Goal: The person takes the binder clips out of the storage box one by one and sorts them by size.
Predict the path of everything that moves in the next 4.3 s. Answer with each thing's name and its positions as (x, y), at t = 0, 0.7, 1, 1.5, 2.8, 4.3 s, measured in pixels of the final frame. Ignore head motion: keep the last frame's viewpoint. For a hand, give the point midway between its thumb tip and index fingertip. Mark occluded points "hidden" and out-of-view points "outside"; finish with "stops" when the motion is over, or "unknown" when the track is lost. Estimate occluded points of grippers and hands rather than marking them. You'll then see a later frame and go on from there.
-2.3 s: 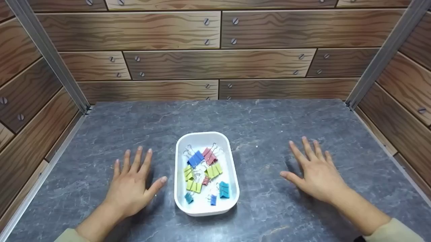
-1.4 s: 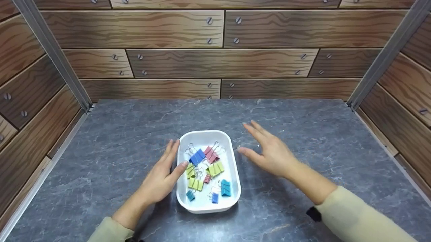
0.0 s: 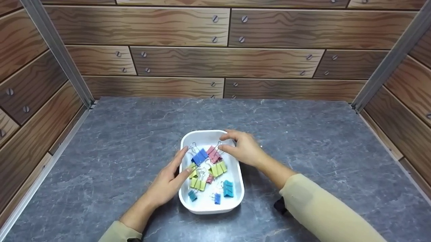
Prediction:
large pink binder clip: (214, 155) (215, 153) (216, 152) (220, 136) (253, 141) (254, 142)
right hand: (225, 146) (224, 147) (223, 145) (230, 130) (261, 133) (247, 119)

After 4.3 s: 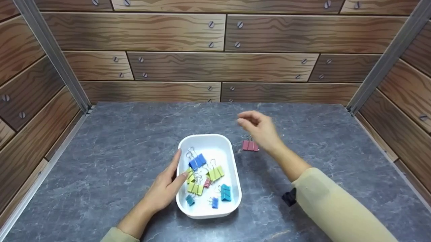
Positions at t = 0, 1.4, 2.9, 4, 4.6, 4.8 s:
large blue binder clip: (197, 162) (197, 162) (198, 161) (217, 142) (257, 134) (266, 137)
right hand: (243, 123) (197, 149) (199, 151) (222, 130) (263, 122) (272, 124)

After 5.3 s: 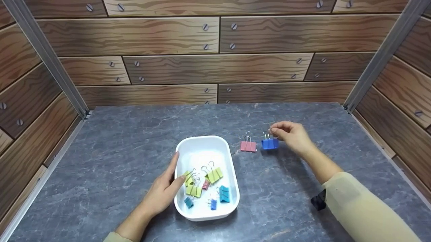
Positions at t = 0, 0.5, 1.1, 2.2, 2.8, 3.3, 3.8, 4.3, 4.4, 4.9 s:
right hand: (276, 132) (277, 134) (278, 136) (284, 131) (251, 127) (222, 144) (216, 155) (215, 163) (215, 165) (213, 170)

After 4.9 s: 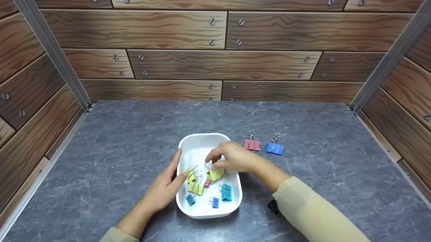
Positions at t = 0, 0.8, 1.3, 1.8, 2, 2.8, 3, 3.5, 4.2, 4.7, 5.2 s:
large yellow binder clip: (217, 174) (211, 167) (214, 156) (238, 146) (255, 141) (293, 144) (294, 146) (296, 148) (297, 149) stops
right hand: (215, 168) (215, 161) (220, 148) (243, 137) (259, 132) (298, 134) (299, 136) (300, 139) (299, 140) (299, 140) (299, 130)

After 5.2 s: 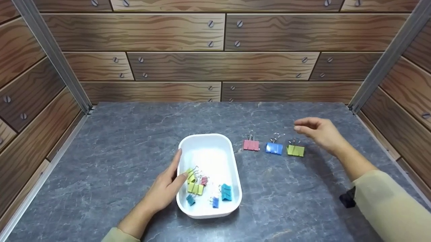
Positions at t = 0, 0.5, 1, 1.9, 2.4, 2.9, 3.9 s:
medium teal binder clip: (226, 192) (226, 192) (226, 192) (226, 192) (226, 192) (226, 195) (218, 188)
right hand: (297, 130) (256, 139) (225, 166) (224, 190) (225, 192) (225, 192) (221, 184)

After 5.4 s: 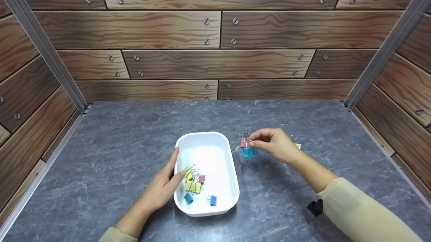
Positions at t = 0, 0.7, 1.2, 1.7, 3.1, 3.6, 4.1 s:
medium teal binder clip: (250, 152) (251, 159) (250, 161) stops
right hand: (254, 145) (255, 153) (255, 154) (254, 155) (255, 134) (220, 150) (204, 164)

